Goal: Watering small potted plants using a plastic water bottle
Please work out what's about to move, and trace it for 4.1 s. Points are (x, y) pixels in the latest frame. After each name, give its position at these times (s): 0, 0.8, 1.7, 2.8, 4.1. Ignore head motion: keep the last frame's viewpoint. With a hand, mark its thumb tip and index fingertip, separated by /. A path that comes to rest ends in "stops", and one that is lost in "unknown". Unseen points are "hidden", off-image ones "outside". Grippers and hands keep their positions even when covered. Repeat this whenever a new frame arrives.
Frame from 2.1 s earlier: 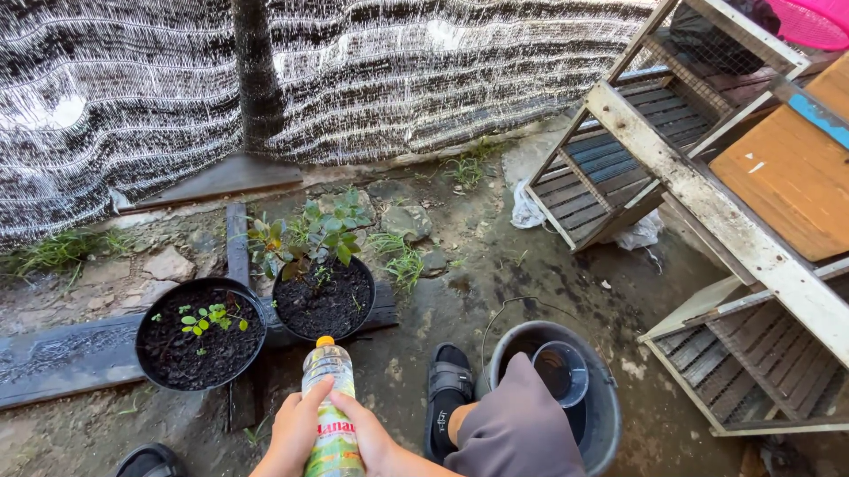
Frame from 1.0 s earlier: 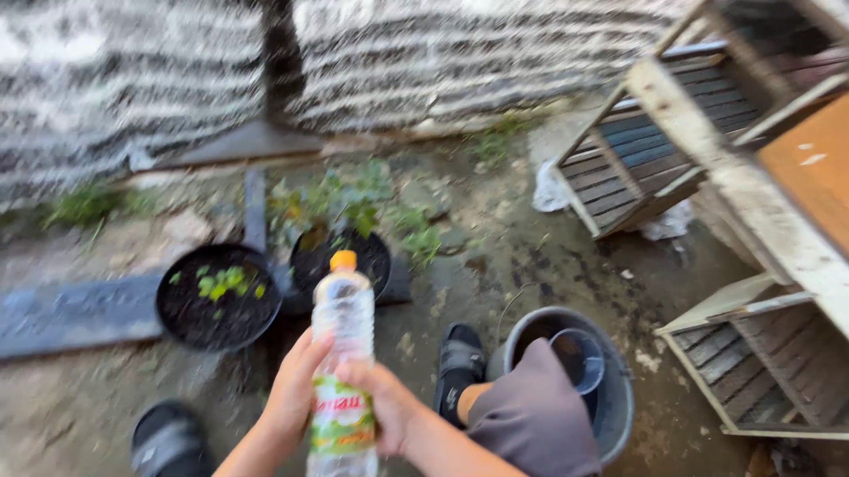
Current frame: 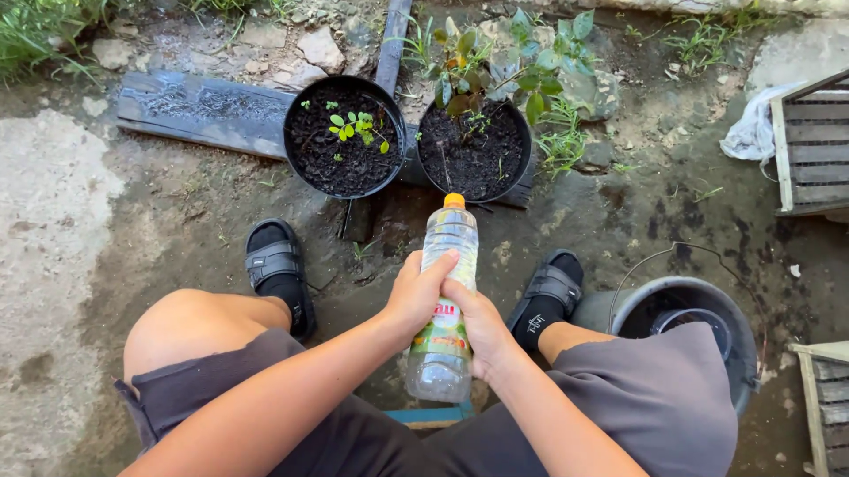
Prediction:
left hand: (464, 255)/(447, 260) (481, 258)/(447, 258) stops

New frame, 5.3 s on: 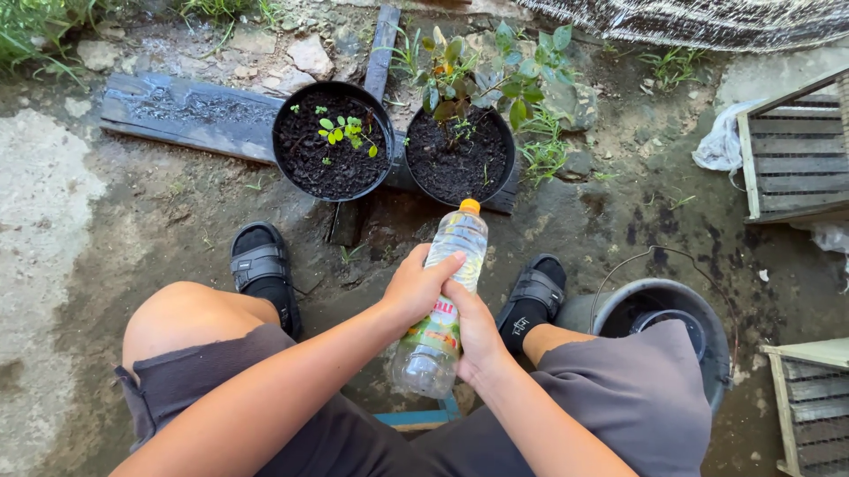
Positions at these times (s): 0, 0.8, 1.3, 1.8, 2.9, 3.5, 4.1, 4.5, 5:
clear plastic water bottle with orange cap: (446, 301) (451, 304) (452, 304) (452, 298) (427, 300) (425, 301) (426, 303) (428, 290) (397, 288)
left hand: (471, 256)/(447, 250) (477, 257)/(454, 249) (478, 257)/(454, 249) (474, 256)/(450, 244) (441, 254)/(414, 246) (440, 252)/(413, 248) (442, 252)/(412, 250) (427, 219)/(430, 228) (399, 221)/(388, 217)
right hand: (432, 279)/(432, 280) (441, 276)/(436, 278) (442, 276)/(438, 277) (439, 274)/(437, 273) (413, 281)/(414, 280) (413, 283)/(414, 282) (414, 286)/(414, 287) (425, 289)/(406, 291) (398, 293)/(382, 290)

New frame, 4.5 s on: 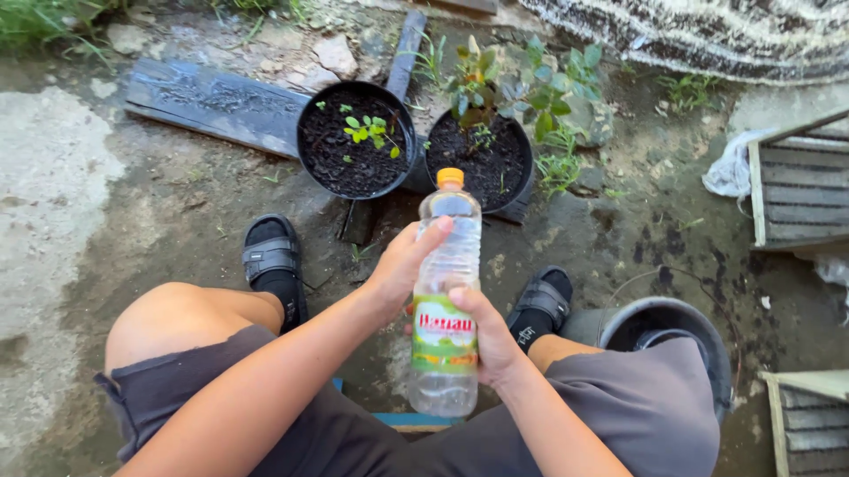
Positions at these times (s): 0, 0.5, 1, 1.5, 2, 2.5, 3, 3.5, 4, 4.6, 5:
clear plastic water bottle with orange cap: (447, 294) (417, 290) (417, 293) (417, 321) (397, 324) (384, 311) (381, 317) (384, 314) (389, 314) stops
left hand: (452, 224)/(451, 234) (426, 224)/(413, 220) (423, 227)/(401, 239) (415, 258)/(397, 267) (410, 269)/(382, 280) (395, 255)/(384, 258) (378, 259)/(359, 268) (383, 256)/(364, 269) (388, 255)/(370, 267) stops
right hand: (445, 293)/(426, 294) (418, 295)/(400, 291) (420, 271)/(395, 289) (415, 289)/(397, 317) (405, 296)/(377, 327) (388, 283)/(369, 305) (383, 292)/(367, 312) (386, 290)/(369, 309) (392, 288)/(374, 308) stops

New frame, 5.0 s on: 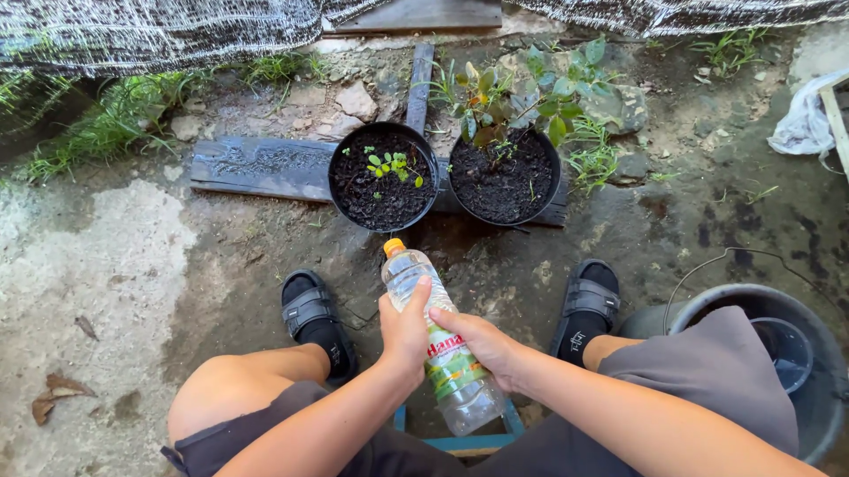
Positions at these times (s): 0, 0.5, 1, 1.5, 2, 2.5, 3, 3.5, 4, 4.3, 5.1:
clear plastic water bottle with orange cap: (434, 338) (438, 341) (442, 337) (439, 335) (441, 335) (441, 336) (440, 337) (452, 313) (450, 300) (453, 304) (451, 313)
left hand: (425, 282)/(413, 293) (428, 284)/(418, 297) (434, 281)/(423, 291) (433, 278)/(420, 286) (435, 277)/(422, 285) (435, 278)/(424, 286) (436, 279)/(426, 287) (440, 261)/(431, 259) (446, 270)/(427, 249) (451, 280)/(424, 270) (447, 279)/(427, 288)
right hand: (432, 314)/(421, 335) (434, 316)/(424, 338) (438, 312)/(426, 330) (437, 309)/(423, 328) (438, 309)/(423, 328) (438, 308)/(425, 330) (438, 311)/(425, 329) (457, 291)/(429, 312) (455, 298)/(435, 281) (460, 294)/(441, 296) (453, 300)/(436, 309)

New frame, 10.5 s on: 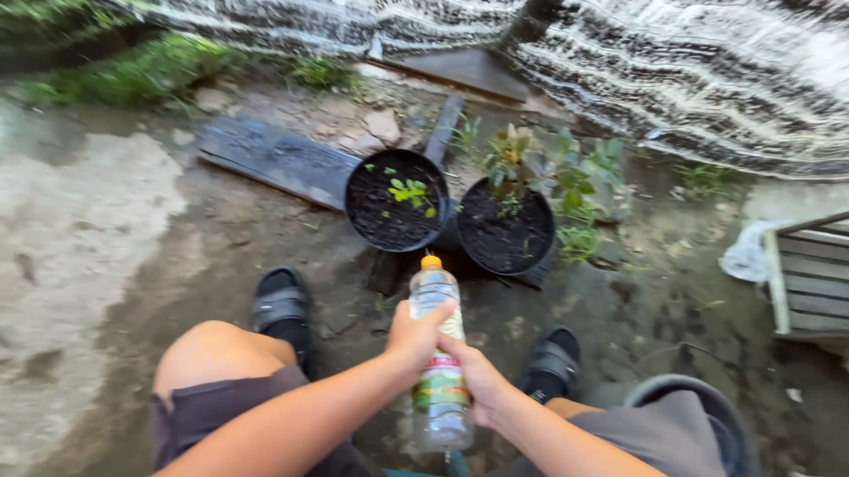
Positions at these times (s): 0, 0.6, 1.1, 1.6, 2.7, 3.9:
clear plastic water bottle with orange cap: (439, 355) (439, 357) (441, 356) (439, 355) (405, 352) (408, 352)
left hand: (451, 306)/(431, 307) (450, 305)/(431, 311) (452, 305)/(434, 311) (451, 304)/(433, 309) (409, 302)/(392, 307) (410, 303)/(393, 311)
right hand: (435, 336)/(418, 350) (434, 334)/(418, 348) (437, 332)/(419, 346) (434, 333)/(417, 345) (400, 334)/(388, 344) (407, 334)/(393, 347)

